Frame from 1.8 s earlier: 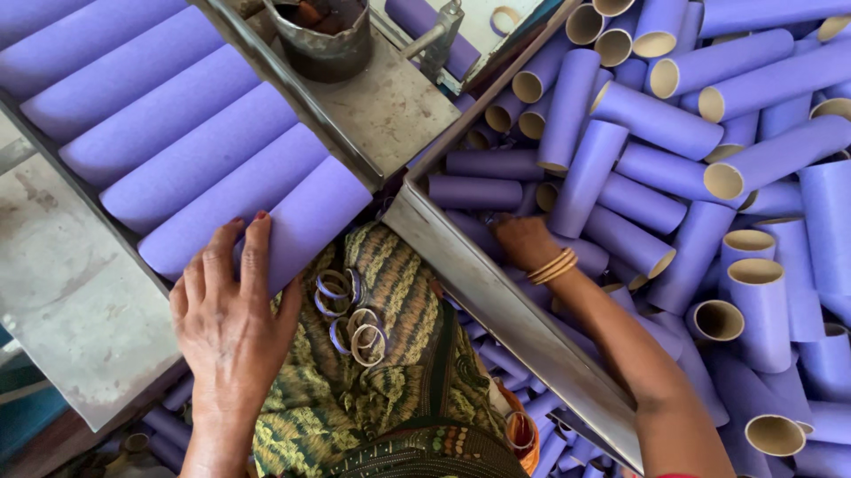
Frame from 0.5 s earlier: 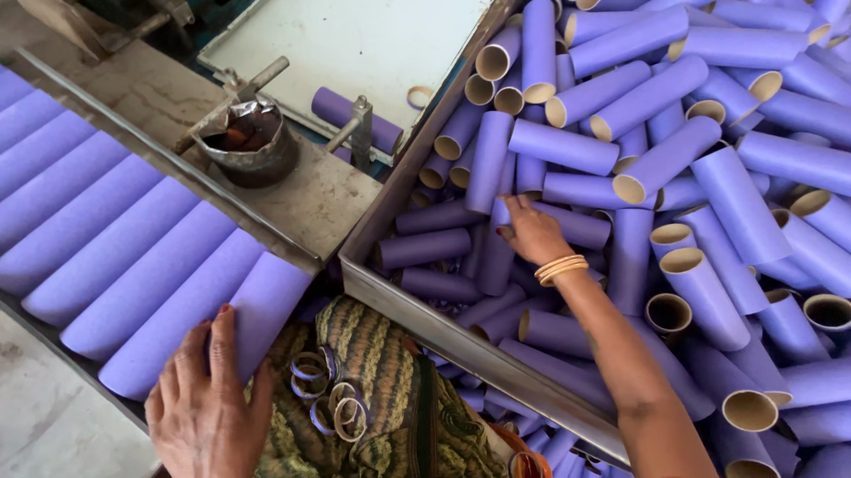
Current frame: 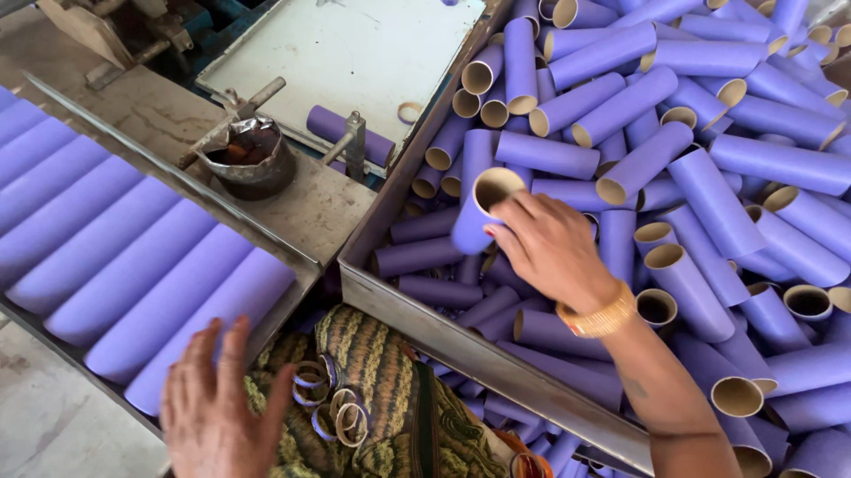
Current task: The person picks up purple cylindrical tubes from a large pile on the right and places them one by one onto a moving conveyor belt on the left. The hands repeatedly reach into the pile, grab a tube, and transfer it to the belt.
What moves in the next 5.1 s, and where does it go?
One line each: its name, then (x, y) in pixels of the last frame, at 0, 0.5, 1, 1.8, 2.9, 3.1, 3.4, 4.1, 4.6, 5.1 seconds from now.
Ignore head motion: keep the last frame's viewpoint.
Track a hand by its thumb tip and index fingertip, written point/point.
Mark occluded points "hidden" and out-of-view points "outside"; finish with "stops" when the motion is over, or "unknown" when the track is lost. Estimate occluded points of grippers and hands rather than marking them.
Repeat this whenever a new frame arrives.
purple cardboard tube: (213, 329) (116, 253) (116, 253) (116, 253) (116, 253) (116, 253) (116, 253) (116, 253) (116, 253) hidden
purple cardboard tube: (485, 210) (399, 352) (254, 320) (157, 290) stops
purple cardboard tube: hidden hidden (495, 321) (415, 378) (198, 321) stops
purple cardboard tube: hidden hidden hidden hidden (456, 310) (406, 391) (286, 346) (252, 324) (213, 309) (213, 309)
purple cardboard tube: hidden (544, 230) (544, 230) (544, 230) (544, 230) (544, 230) (554, 233) (546, 246) (460, 274) (276, 347)
purple cardboard tube: hidden hidden hidden hidden hidden hidden hidden hidden (480, 190) (472, 215)
left hand: (294, 369)/(240, 315) (375, 404)/(345, 327) (253, 372)/(207, 314) (380, 425)/(371, 349) (367, 411)/(328, 344) (387, 430)/(376, 350) (287, 393)/(247, 325) (262, 358)/(221, 313) (387, 388)/(336, 320) (253, 359)/(214, 314)
right hand: (491, 237)/(502, 227) (488, 336)/(475, 312) (532, 337)/(518, 294) (500, 388)/(486, 311) (509, 367)/(513, 300) (471, 413)/(441, 330) (504, 257)/(507, 218) (525, 256)/(528, 223) (463, 319)/(455, 236) (448, 279)/(436, 253)

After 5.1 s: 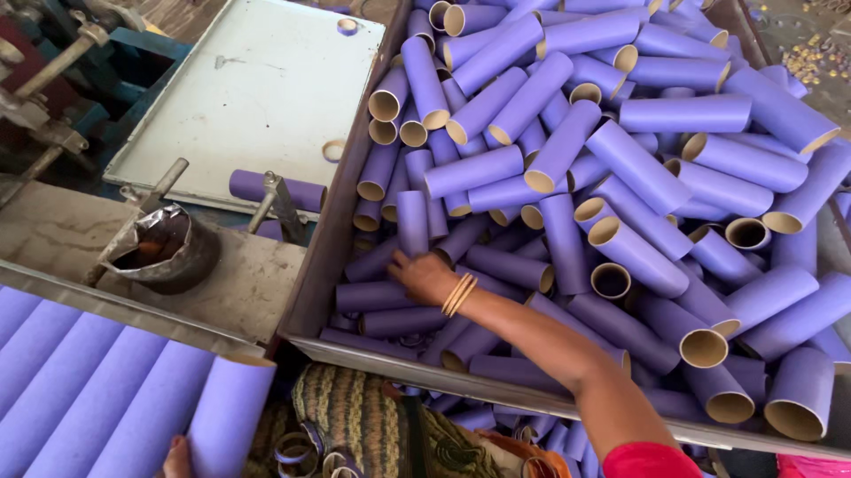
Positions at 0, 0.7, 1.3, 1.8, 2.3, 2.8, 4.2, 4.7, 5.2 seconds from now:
purple cardboard tube: (229, 414) (187, 385) (128, 343) stops
purple cardboard tube: (414, 223) (429, 204) (286, 418) (212, 383) (113, 360) (24, 339) stops
purple cardboard tube: (610, 281) (610, 281) (602, 276) (595, 271) (621, 281) (492, 460) (212, 342) (165, 341) (105, 353)
left hand: (220, 428)/(163, 397) (228, 429)/(166, 402) (296, 464)/(249, 396) (231, 428)/(172, 386) unknown
right hand: (408, 290)/(391, 268) (471, 195)/(443, 171) (520, 287)/(512, 254) (597, 289)/(596, 259) (608, 293)/(617, 253) outside/(540, 393) (635, 238)/(657, 223) (447, 215)/(451, 186) (630, 230)/(655, 212)

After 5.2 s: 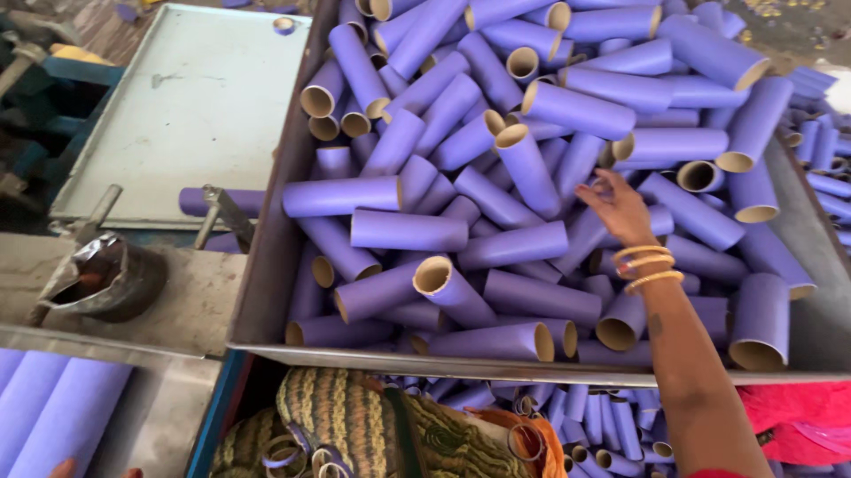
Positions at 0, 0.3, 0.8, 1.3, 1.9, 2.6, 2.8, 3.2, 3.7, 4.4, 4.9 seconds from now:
purple cardboard tube: (73, 418) (70, 421) outside stops
purple cardboard tube: (455, 292) (455, 292) (431, 282) (455, 291) (249, 454) (5, 456) outside stops
small purple cardboard ring: hidden hidden hidden (454, 273) (423, 400) (321, 417) (321, 417) hidden hidden hidden hidden
purple cardboard tube: hidden hidden (427, 249) (427, 249) (427, 249) (416, 245) (382, 262) (182, 386) (47, 440) outside outside
purple cardboard tube: (386, 288) (386, 288) (386, 288) (386, 288) (386, 288) (386, 288) (386, 288) (366, 291) (351, 285) (135, 406) outside
left hand: (137, 436)/(88, 446) (123, 466)/(76, 475) (123, 477)/outside (278, 469)/(232, 440) (277, 475)/(226, 423) (108, 455)/(10, 429) (239, 434)/(145, 393) (197, 439)/(112, 391) (85, 469)/outside (156, 456)/(64, 424) (90, 469)/outside
right hand: (578, 194)/(599, 172) (478, 196)/(498, 169) (414, 292)/(409, 241) (440, 279)/(448, 256) (445, 395)/(423, 398) (422, 249)/(428, 231) (422, 281)/(433, 271) (376, 296)/(353, 267) (391, 302)/(363, 256) (327, 306)/(284, 231) (352, 226)/(340, 212)

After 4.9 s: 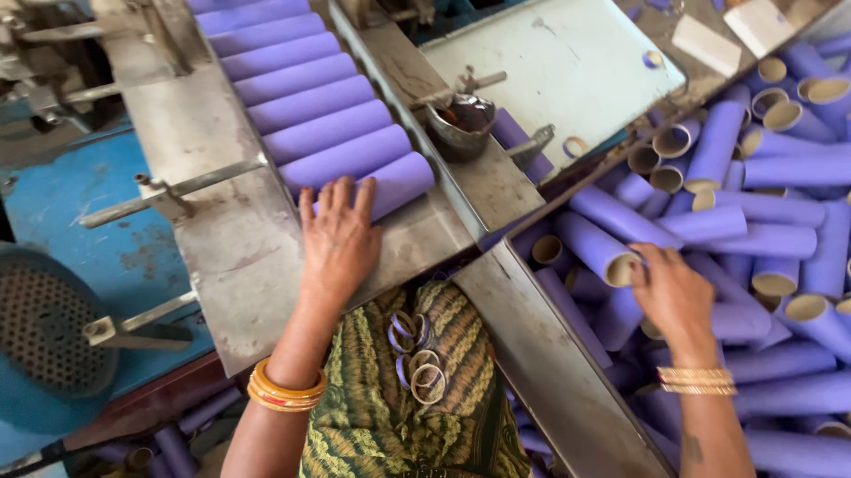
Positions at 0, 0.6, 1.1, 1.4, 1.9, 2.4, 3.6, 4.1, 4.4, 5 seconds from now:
purple cardboard tube: (383, 190) (304, 178) (304, 178) (304, 178) (304, 178) (304, 178) (304, 178) (304, 178) (304, 178) hidden
purple cardboard tube: (594, 247) (548, 394) (366, 219) (248, 137) stops
purple cardboard tube: (621, 316) (637, 353) (624, 364) (599, 366) (401, 244) (367, 224) (265, 170) stops
purple cardboard tube: hidden hidden hidden hidden hidden (673, 303) (343, 223) (294, 202) stops
purple cardboard tube: hidden hidden hidden hidden (626, 279) (626, 279) (626, 279) (655, 269) (553, 333) (360, 231)
left hand: (373, 229)/(366, 175) (503, 396)/(545, 322) (372, 249)/(373, 195) (487, 348)/(480, 274) (397, 277)/(398, 221) (389, 265)/(382, 213) (388, 269)/(376, 217) (415, 287)/(406, 235) (501, 376)/(516, 303) (362, 265)/(368, 216)
right hand: (635, 264)/(636, 247) (683, 387)/(692, 368) (700, 369)/(714, 372) (681, 390)/(675, 387) (629, 310)/(664, 273) (699, 306)/(696, 286) (591, 306)/(591, 267) (666, 281)/(687, 291) (655, 365)/(653, 348) (618, 321)/(634, 281)

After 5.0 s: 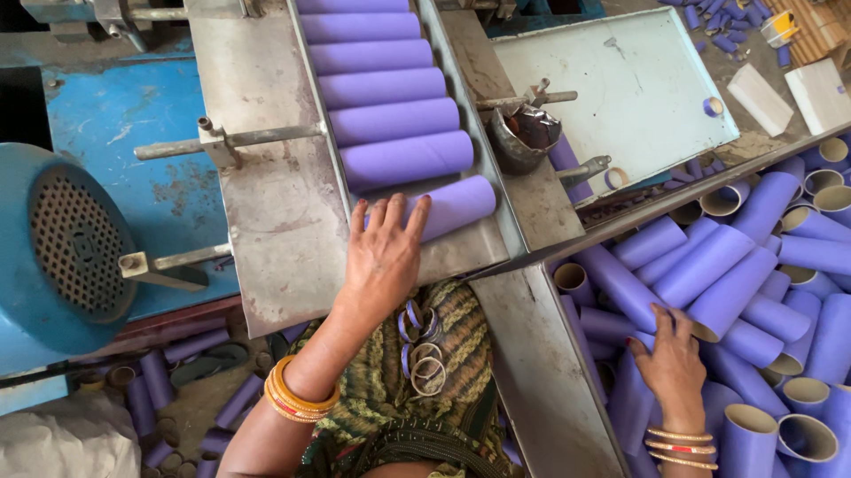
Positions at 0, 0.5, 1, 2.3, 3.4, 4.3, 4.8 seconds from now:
purple cardboard tube: (433, 212) (425, 196) (406, 116) (406, 116) (406, 116) (406, 116) hidden
purple cardboard tube: (634, 396) (650, 402) (577, 339) (418, 152) stops
purple cardboard tube: hidden hidden hidden (588, 351) (422, 188) (416, 84) (416, 84)
purple cardboard tube: hidden hidden hidden hidden (693, 314) (455, 212) (442, 120)
purple cardboard tube: hidden hidden hidden hidden hidden (602, 278) (711, 275)
left hand: (404, 241)/(422, 193) (431, 248)/(433, 200) (514, 369)/(561, 302) (519, 367)/(555, 294) (438, 262)/(441, 206) (414, 248)/(417, 194) (453, 269)/(454, 213)
right hand: (631, 344)/(656, 308) (660, 368)/(680, 347) (630, 375)/(662, 351) (569, 384)/(594, 325) (676, 323)/(766, 313) (577, 291)/(579, 278) (756, 336)/(757, 341)

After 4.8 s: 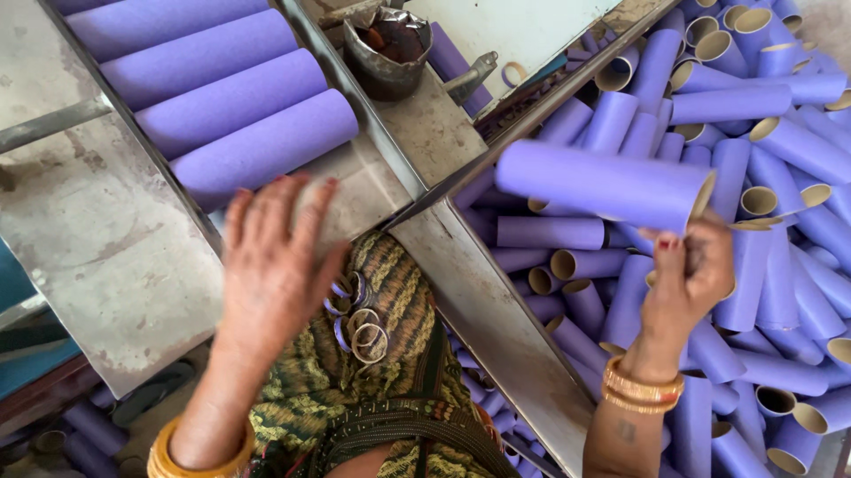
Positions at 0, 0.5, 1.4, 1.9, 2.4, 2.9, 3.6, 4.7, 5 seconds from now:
purple cardboard tube: (605, 186) (347, 220) (262, 114) stops
purple cardboard tube: (549, 232) (538, 231) (587, 212) (446, 283) (320, 176) (318, 166) (241, 82) stops
purple cardboard tube: (609, 122) (609, 122) (609, 122) (609, 122) (609, 122) (609, 122) (482, 149) (277, 122) (277, 124)
purple cardboard tube: (638, 137) (638, 137) (638, 137) (638, 137) (638, 137) (678, 120) hidden (299, 172) (296, 167)
left hand: (349, 240)/(326, 177) (330, 231)/(340, 180) (405, 285)/(388, 212) (431, 313)/(450, 240) (310, 218)/(297, 144) (317, 206)/(300, 148) (301, 174)/(274, 131) (323, 201)/(300, 141) (318, 197)/(298, 142)
right hand: (665, 233)/(667, 236) (563, 238)/(579, 207) (632, 252)/(651, 249) (527, 314)/(536, 285) (562, 214)/(612, 176) (637, 167)/(654, 154) (581, 185)/(593, 173) (529, 175)/(538, 148) (595, 265)/(617, 245)

